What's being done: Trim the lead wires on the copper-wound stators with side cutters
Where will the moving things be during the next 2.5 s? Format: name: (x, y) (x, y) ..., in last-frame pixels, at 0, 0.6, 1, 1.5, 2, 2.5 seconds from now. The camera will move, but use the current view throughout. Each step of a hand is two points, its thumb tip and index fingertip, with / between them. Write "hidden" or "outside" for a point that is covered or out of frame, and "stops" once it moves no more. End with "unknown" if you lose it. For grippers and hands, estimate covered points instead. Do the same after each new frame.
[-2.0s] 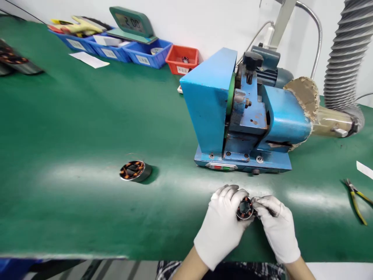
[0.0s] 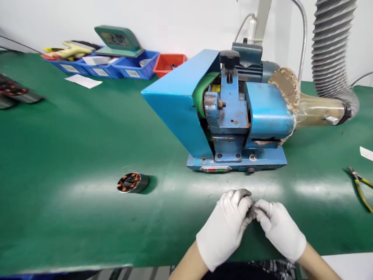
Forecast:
copper-wound stator in steel sleeve: (248, 212) (250, 208) (240, 207) (251, 235) (251, 231) (243, 232)
left hand: (248, 214)/(253, 208) (249, 212)/(254, 215) (244, 224)/(245, 198) (241, 236)/(256, 219) (252, 239)/(259, 215) (248, 238)/(259, 231)
right hand: (256, 210)/(253, 219) (266, 210)/(260, 207) (263, 207)/(250, 203) (268, 218)/(272, 236) (272, 221)/(264, 217) (264, 213)/(263, 223)

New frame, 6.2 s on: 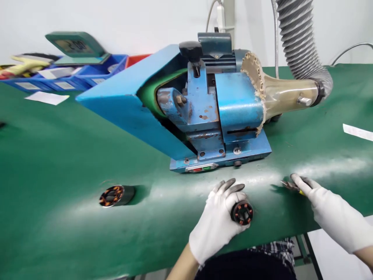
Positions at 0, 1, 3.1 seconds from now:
copper-wound stator in steel sleeve: (242, 212) (233, 228) (233, 224)
left hand: (246, 224)/(248, 202) (234, 200)/(247, 203) (237, 214)/(247, 197)
right hand: (321, 202)/(292, 176) (256, 241)/(254, 226) (242, 250)/(242, 212)

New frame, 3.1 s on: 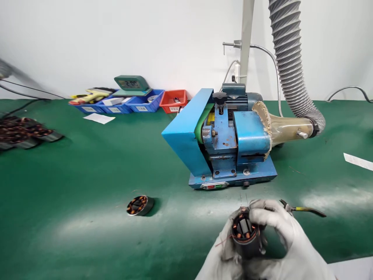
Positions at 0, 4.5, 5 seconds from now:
copper-wound stator in steel sleeve: (246, 233) (245, 256) (259, 236)
yellow-handled side cutters: (296, 211) (298, 200) (294, 204)
left hand: (249, 224)/(256, 213) (241, 213)/(249, 222) (252, 212)/(258, 206)
right hand: (254, 258)/(255, 218) (300, 203)/(288, 191) (261, 245)/(259, 215)

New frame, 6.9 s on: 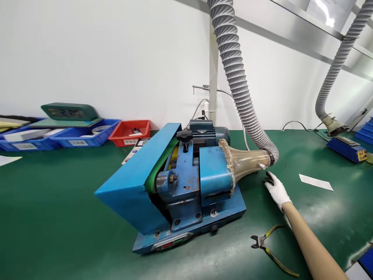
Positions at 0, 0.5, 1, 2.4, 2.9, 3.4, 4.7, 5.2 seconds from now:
yellow-handled side cutters: (269, 244) (269, 244) (275, 243) (316, 203) stops
right hand: (264, 179)/(263, 173) (274, 175)/(274, 167) (278, 255)/(272, 232) (281, 168)/(281, 164) unknown

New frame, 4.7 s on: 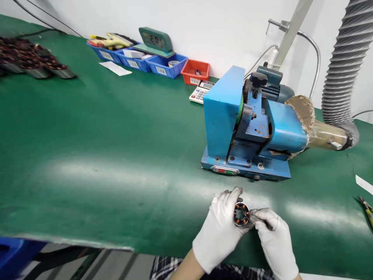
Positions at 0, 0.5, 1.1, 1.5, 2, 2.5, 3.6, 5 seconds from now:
copper-wound stator in steel sleeve: (241, 214) (240, 215) (240, 214) (241, 214) (249, 217) (250, 214) (248, 213) (247, 224)
left hand: (247, 222)/(241, 191) (237, 223)/(241, 189) (246, 221)/(232, 186) (246, 228)/(240, 188) (261, 231)/(253, 190) (249, 217)/(251, 220) (252, 231)/(252, 220) (237, 222)/(254, 215)
right hand: (256, 218)/(249, 218) (248, 218)/(248, 201) (254, 221)/(252, 225) (291, 213)/(291, 210) (258, 229)/(248, 202) (275, 204)/(271, 209) (266, 215)/(261, 223) (251, 214)/(247, 228)

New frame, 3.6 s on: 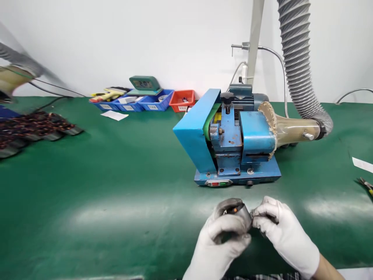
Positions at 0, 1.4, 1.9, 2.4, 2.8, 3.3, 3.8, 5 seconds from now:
copper-wound stator in steel sleeve: (238, 219) (244, 230) (236, 227) (252, 221) (265, 226) (266, 225) (266, 227) (248, 220)
yellow-handled side cutters: (368, 187) (368, 187) (368, 187) (361, 193) (325, 189) (298, 235) (279, 231) (337, 159)
left hand: (245, 236)/(243, 224) (236, 230)/(249, 219) (240, 240)/(241, 217) (250, 222)/(254, 223) (261, 228)/(267, 232) (261, 228)/(266, 229) (259, 230)/(266, 231) (252, 240)/(249, 202)
right hand: (257, 217)/(253, 226) (248, 219)/(248, 234) (298, 199)/(294, 201) (350, 202)/(354, 206) (316, 189)/(336, 187) (300, 249)/(291, 235) (282, 254)/(274, 253) (328, 161)/(324, 157)

